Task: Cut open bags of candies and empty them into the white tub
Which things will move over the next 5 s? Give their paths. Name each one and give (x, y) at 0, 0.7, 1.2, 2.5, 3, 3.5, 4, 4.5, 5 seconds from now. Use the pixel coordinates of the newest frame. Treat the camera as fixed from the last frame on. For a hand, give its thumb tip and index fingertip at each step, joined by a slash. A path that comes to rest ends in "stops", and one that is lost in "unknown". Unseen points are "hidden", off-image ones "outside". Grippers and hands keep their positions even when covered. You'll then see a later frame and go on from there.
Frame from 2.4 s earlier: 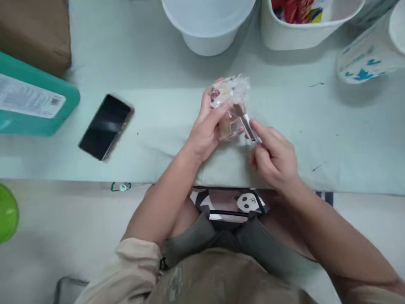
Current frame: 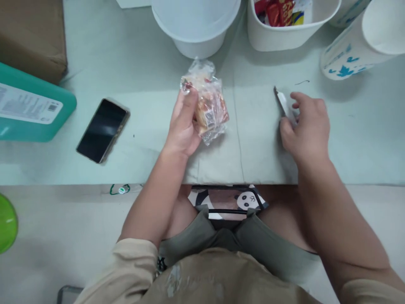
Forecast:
clear plastic wrap: hidden (238, 122) (237, 116) (243, 125) (229, 123) (222, 129) (211, 124) (205, 122) (207, 123)
orange and cream snack packets: hidden (237, 123) (223, 119) (245, 124) (256, 122) (246, 139) (257, 163) outside (293, 1)
right hand: (282, 118)/(289, 96) (247, 128)/(249, 134) (264, 115)/(259, 118) (241, 128)/(249, 118) (249, 123)/(252, 112) (237, 140)/(237, 129) (263, 165)/(246, 152) outside (299, 6)/outside

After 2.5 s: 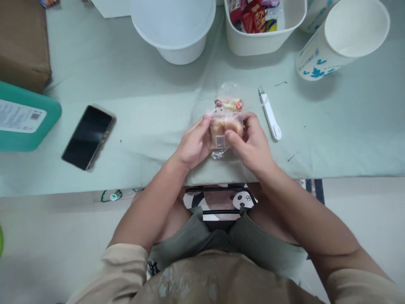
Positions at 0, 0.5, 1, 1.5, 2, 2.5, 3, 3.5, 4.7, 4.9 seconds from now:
clear plastic wrap: (225, 127) (210, 125) (204, 131) (194, 127) (187, 125) (189, 126) (205, 145) (226, 134) (239, 146) (223, 144)
orange and cream snack packets: (227, 125) (236, 123) (228, 140) (237, 162) outside (261, 8) (266, 23) stops
left hand: (211, 108)/(227, 113) (195, 106)/(207, 102) (208, 117)/(203, 112) (159, 91)/(172, 107) (159, 93)/(165, 106) (164, 92)/(171, 108) (194, 123)/(196, 126) (209, 122)/(205, 130) (222, 138)/(217, 132) (197, 105)/(198, 129)
right hand: (221, 130)/(231, 119) (228, 125)/(233, 114) (219, 141)/(220, 131) (239, 164)/(227, 153) (263, 0)/outside (267, 14)/outside (216, 136)/(219, 145) (246, 113)/(242, 131) (231, 132)/(233, 145) (234, 136)/(233, 145)

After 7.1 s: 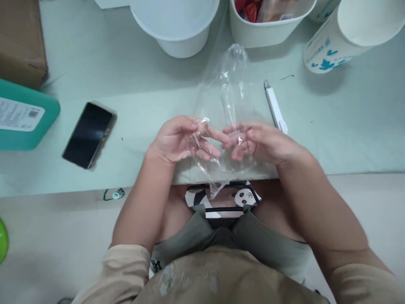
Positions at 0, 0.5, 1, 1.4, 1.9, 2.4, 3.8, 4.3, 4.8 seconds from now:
clear plastic wrap: (225, 114) (231, 121) (232, 110) (231, 122) (229, 106) (232, 96) (230, 114) (232, 114) (232, 120)
left hand: (201, 116)/(198, 130) (214, 113)/(220, 115) (198, 114)/(202, 105) (198, 114)/(202, 114) (192, 110)/(203, 113) (196, 112)/(209, 97) (205, 116)/(201, 112) (207, 101)/(204, 110) (193, 101)/(201, 120)
right hand: (242, 129)/(231, 133) (252, 106)/(243, 116) (258, 111)/(254, 104) (260, 118)/(258, 117) (266, 129)/(252, 120) (260, 110)/(259, 106) (252, 123)/(264, 116) (259, 106)/(257, 112) (285, 103)/(269, 122)

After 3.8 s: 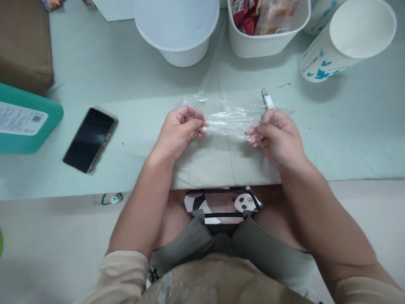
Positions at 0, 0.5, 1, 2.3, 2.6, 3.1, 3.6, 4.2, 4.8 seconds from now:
clear plastic wrap: (229, 121) (231, 121) (230, 127) (216, 129) (220, 132) (235, 131) (235, 141) (235, 132) (229, 129)
left hand: (205, 123)/(200, 118) (206, 108)/(203, 116) (193, 109)/(200, 126) (197, 111)/(191, 107) (200, 113)/(193, 111) (228, 145)/(223, 140) (240, 144)/(234, 139) (240, 135)/(232, 132) (237, 131)/(232, 126)
right hand: (250, 129)/(262, 123) (256, 113)/(255, 119) (282, 111)/(267, 129) (237, 145)/(240, 152) (241, 149)/(237, 155) (238, 134)/(229, 125) (234, 149)/(227, 159) (233, 138)/(232, 144) (234, 136)/(225, 127)

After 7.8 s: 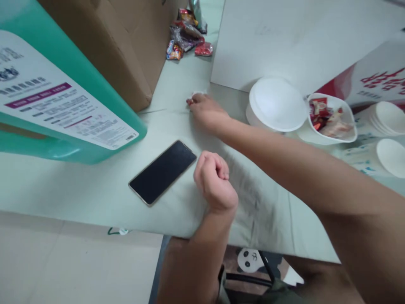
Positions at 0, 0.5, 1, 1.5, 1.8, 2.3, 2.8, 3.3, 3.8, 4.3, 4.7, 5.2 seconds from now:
white utility knife: (332, 190) (332, 190) (332, 190) (327, 191) (338, 199) (334, 196) (327, 200) (328, 201) (321, 200) (329, 190) (363, 207) (363, 207)
red candies in clear wrap: (196, 98) (251, 170) (317, 198) (298, 176) (299, 176) (300, 177) (305, 179) (305, 174) (301, 170) (300, 171) (316, 190) (327, 199)
left hand: (213, 152)/(217, 171) (233, 154)/(240, 169) (321, 206)/(311, 184) (305, 181)/(292, 160) (303, 188)/(289, 157) (303, 189)/(303, 167) (315, 189)/(306, 170) (309, 181)/(302, 164) (306, 175)/(298, 162) (308, 176)/(296, 163) (323, 197)/(308, 181) (331, 194)/(308, 177)
right hand: (195, 112)/(190, 110) (250, 177)/(247, 170) (306, 208)/(324, 195) (322, 198)/(322, 185) (337, 209)/(329, 197) (332, 207)/(327, 192) (321, 209)/(315, 192) (320, 210)/(314, 192) (315, 210)/(307, 193) (319, 194)/(321, 186) (327, 199)/(322, 198) (349, 218)/(350, 221)

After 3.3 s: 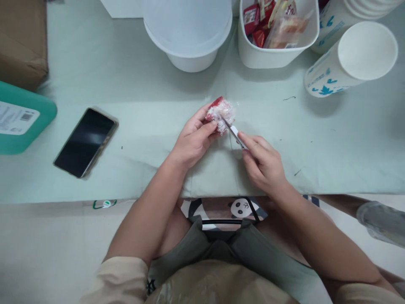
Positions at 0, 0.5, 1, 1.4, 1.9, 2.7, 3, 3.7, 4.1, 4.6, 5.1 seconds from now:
white utility knife: (240, 139) (235, 140) (265, 128) (268, 136) stops
red candies in clear wrap: (221, 115) (209, 110) (207, 112) (233, 131) (234, 138) (230, 139) (230, 144) (229, 150) (232, 152) (231, 140) (233, 144)
left hand: (221, 121)/(222, 103) (210, 115)/(211, 102) (206, 115)/(211, 104) (235, 136)/(232, 123) (235, 130)/(230, 118) (236, 133)/(229, 119) (236, 147)/(229, 130) (217, 118)/(210, 127) (198, 103)/(201, 113) (239, 130)/(232, 131) (249, 144)/(234, 139)
right hand: (245, 152)/(231, 134) (241, 154)/(226, 137) (259, 136)/(262, 127) (240, 138)/(245, 139) (253, 152)/(251, 155) (225, 142)/(234, 128) (230, 142)/(230, 133) (234, 148)/(225, 143) (236, 144)/(231, 143) (243, 131)/(246, 140) (240, 135)/(250, 142)

